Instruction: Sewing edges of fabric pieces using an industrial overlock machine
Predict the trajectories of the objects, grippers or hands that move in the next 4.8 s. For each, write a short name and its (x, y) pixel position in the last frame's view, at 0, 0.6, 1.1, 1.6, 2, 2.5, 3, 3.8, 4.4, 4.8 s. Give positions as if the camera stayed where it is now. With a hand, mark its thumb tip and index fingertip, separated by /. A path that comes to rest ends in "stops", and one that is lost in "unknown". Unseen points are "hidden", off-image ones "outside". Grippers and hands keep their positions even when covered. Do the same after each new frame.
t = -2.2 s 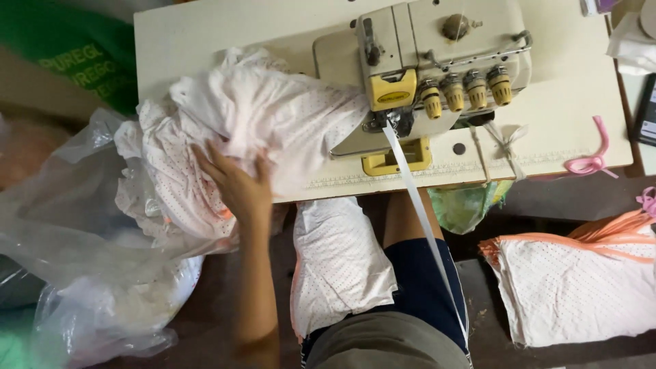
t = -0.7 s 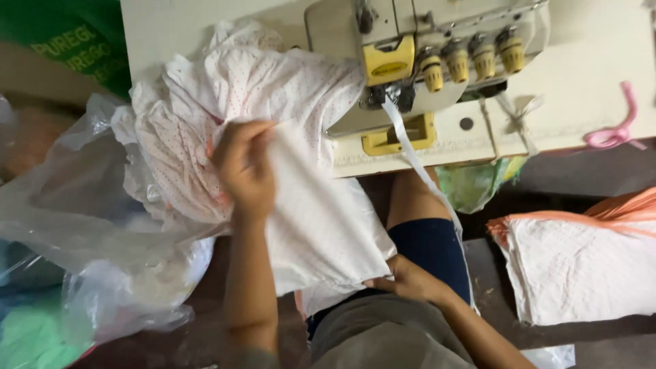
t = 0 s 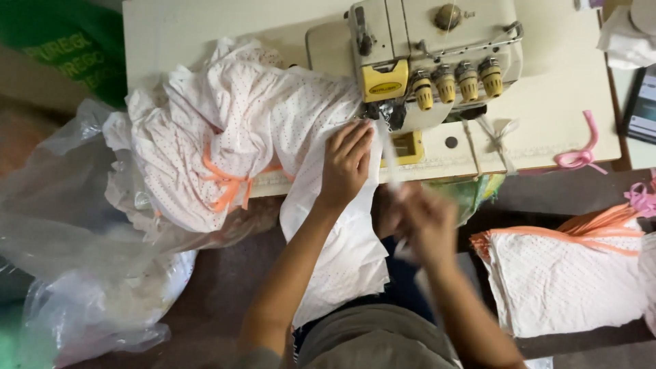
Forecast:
white elastic band: (393, 169) (380, 184) (386, 188) (382, 163) (379, 144) (380, 155) (387, 183) (379, 149) (404, 171) (408, 173)
bunch of dotted garments with orange trim: (195, 144) (195, 144) (195, 144) (195, 144) (195, 144) (195, 144) (195, 144) (195, 144) (134, 140) (152, 144)
dotted fabric piece with orange trim: (333, 215) (339, 197) (339, 195) (327, 158) (311, 138) (317, 141) (330, 168) (292, 107) stops
dotted fabric piece with orange trim: hidden hidden hidden (346, 258) (346, 258) (346, 258) (346, 258) (346, 258) (346, 258) (333, 252)
left hand: (371, 141)/(376, 129) (306, 205)/(286, 215) (275, 235)/(275, 227) (248, 167)/(244, 170) (217, 105)/(220, 105) (304, 197)/(286, 192) (268, 222)/(262, 236) (220, 120)/(218, 128) (158, 136)/(110, 123) (325, 209)/(332, 214)
right hand: (403, 190)/(392, 205) (383, 249)/(382, 245) (393, 272)/(388, 273) (386, 214)/(384, 200) (383, 167)/(382, 156) (390, 201)/(391, 201) (398, 247)/(391, 242) (388, 169)/(386, 166) (484, 344)/(477, 350) (527, 280)/(523, 305)

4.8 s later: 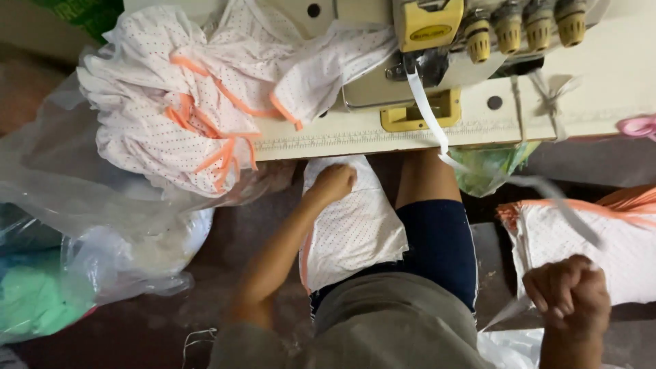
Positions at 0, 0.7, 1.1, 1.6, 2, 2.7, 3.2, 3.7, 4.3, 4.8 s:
white elastic band: (441, 144) (430, 139) (430, 139) (423, 116) (406, 147) (402, 145) (405, 120) (408, 154) (407, 150) (405, 113)
dotted fabric piece with orange trim: (351, 225) (354, 215) (358, 174) (357, 192) (364, 163) (348, 147) (334, 118) (334, 89) (343, 136) (325, 97)
left hand: (342, 177)/(349, 182) (332, 154)/(334, 150) (385, 64)/(380, 66) (390, 104)/(397, 88) (367, 105)/(372, 86) (278, 186)/(280, 190) (236, 122)/(238, 131) (248, 135)/(242, 133) (277, 186)/(276, 196) (247, 112)/(248, 129)
right hand: (564, 268)/(556, 294) (388, 238)/(387, 219) (376, 236)/(389, 234) (439, 143)/(420, 170) (413, 217)/(400, 217) (407, 223)/(398, 220) (408, 160)/(403, 149) (418, 225)/(408, 226) (411, 222)/(401, 219) (411, 146)/(403, 138)

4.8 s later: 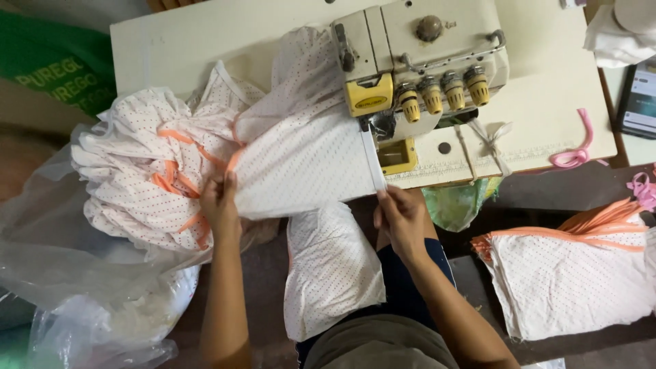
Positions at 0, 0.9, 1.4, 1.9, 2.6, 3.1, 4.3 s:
white elastic band: (373, 162) (388, 177) (397, 183) (400, 187) (404, 193) stops
bunch of dotted garments with orange trim: (146, 169) (147, 174) (52, 210) (125, 223) stops
dotted fabric piece with orange trim: (302, 154) (291, 114) stops
stack of dotted fabric pieces with orange trim: (566, 282) (566, 282) (566, 282) (566, 282) (566, 282) (572, 271) (324, 295)
left hand: (233, 172)/(234, 186) (182, 186)/(122, 200) (91, 215)/(50, 246) (186, 230)/(188, 235) (332, 210)/(330, 203) (347, 226)/(350, 219) (309, 238)/(318, 240)
right hand: (381, 190)/(374, 184) (395, 224)/(390, 227) (412, 240)/(407, 239) unknown

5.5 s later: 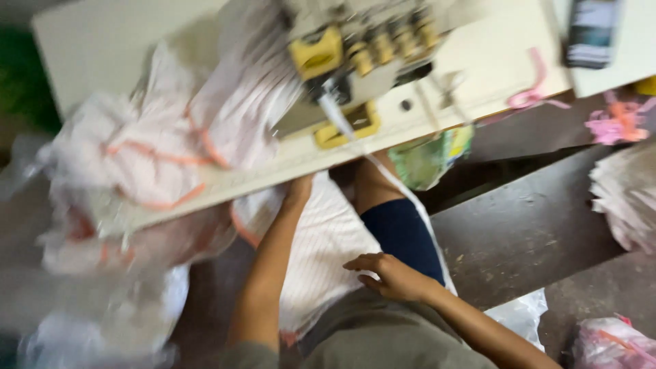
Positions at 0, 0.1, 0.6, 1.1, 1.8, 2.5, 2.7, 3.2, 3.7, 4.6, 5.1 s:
white elastic band: (369, 159) (369, 159) (369, 159) (333, 116) (351, 164) (344, 159) (339, 146) (330, 124) (338, 137) (331, 126) (334, 136)
stack of dotted fabric pieces with orange trim: (318, 256) (318, 249) (308, 268) stops
dotted fabric piece with orange trim: hidden hidden (275, 221) (305, 192) (300, 176) (290, 188) (280, 171) (257, 142) (273, 139) (259, 135) (231, 95)
left hand: (312, 174)/(317, 168) (312, 178)/(318, 173) (176, 117)/(174, 107) (313, 116)/(316, 108) (262, 159)/(264, 146) (231, 218)/(228, 223) (208, 190)/(207, 195) (145, 125)/(144, 128) (278, 195)/(264, 210) (190, 158)/(193, 172) (166, 113)/(152, 126)
right hand: (359, 278)/(344, 268) (368, 261)/(351, 254) (340, 264)/(347, 263) (337, 140)/(337, 130) (377, 235)/(369, 236) (364, 225)/(360, 219) (358, 198)/(352, 182) (338, 149)/(337, 134) (344, 173)/(350, 163) (344, 157)/(346, 146) (351, 178)/(353, 176)

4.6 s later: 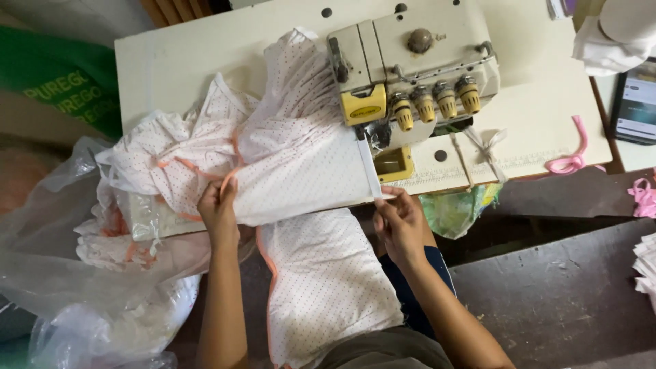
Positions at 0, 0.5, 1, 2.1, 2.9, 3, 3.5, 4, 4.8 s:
white elastic band: (370, 169) (371, 179) (410, 205) (378, 185) (385, 181) (384, 148) (369, 198) (368, 201) (371, 184)
dotted fabric piece with orange trim: (302, 169) (282, 128) (239, 144) (246, 148) stops
dotted fabric piece with orange trim: hidden hidden hidden (330, 275) (324, 220) (330, 224) (328, 223) (323, 205) (302, 185)
left hand: (232, 180)/(233, 192) (218, 135)/(203, 146) (265, 184)/(231, 176) (333, 228)/(341, 222) (345, 150)/(346, 148) (351, 161)/(353, 154) (348, 162)/(347, 146) (292, 241)/(289, 242) (222, 177)/(216, 180)
right hand: (379, 200)/(382, 189) (383, 221)/(384, 219) (473, 311)/(472, 323) (434, 260)/(444, 252) (390, 156)/(379, 162) (395, 147)/(385, 156) (376, 263)/(365, 261) (372, 270)/(382, 288) (378, 225)/(372, 213)

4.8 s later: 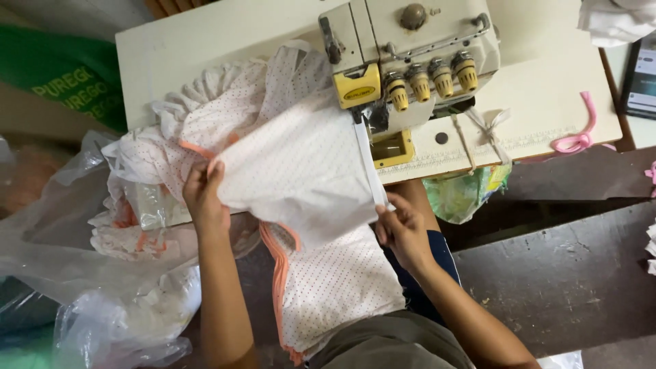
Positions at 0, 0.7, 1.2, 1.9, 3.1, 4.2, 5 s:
white elastic band: (371, 166) (363, 141) (372, 166) (358, 171) (405, 173) (384, 174) (366, 175)
dotted fabric piece with orange trim: (302, 169) (303, 162) (305, 155) (290, 172) (257, 108) stops
dotted fabric piece with orange trim: hidden hidden hidden hidden hidden (306, 218) (335, 214)
left hand: (223, 162)/(218, 166) (297, 205)/(287, 208) (293, 210)/(287, 215) (238, 194)/(240, 208) (295, 177)/(291, 174) (276, 132)/(278, 128) (352, 142)/(356, 127)
right hand: (379, 207)/(373, 195) (373, 153)/(363, 156) (383, 213)/(381, 213) (379, 212)/(375, 202) (485, 262)/(483, 279) (357, 289)/(380, 296) (374, 227)/(363, 223)

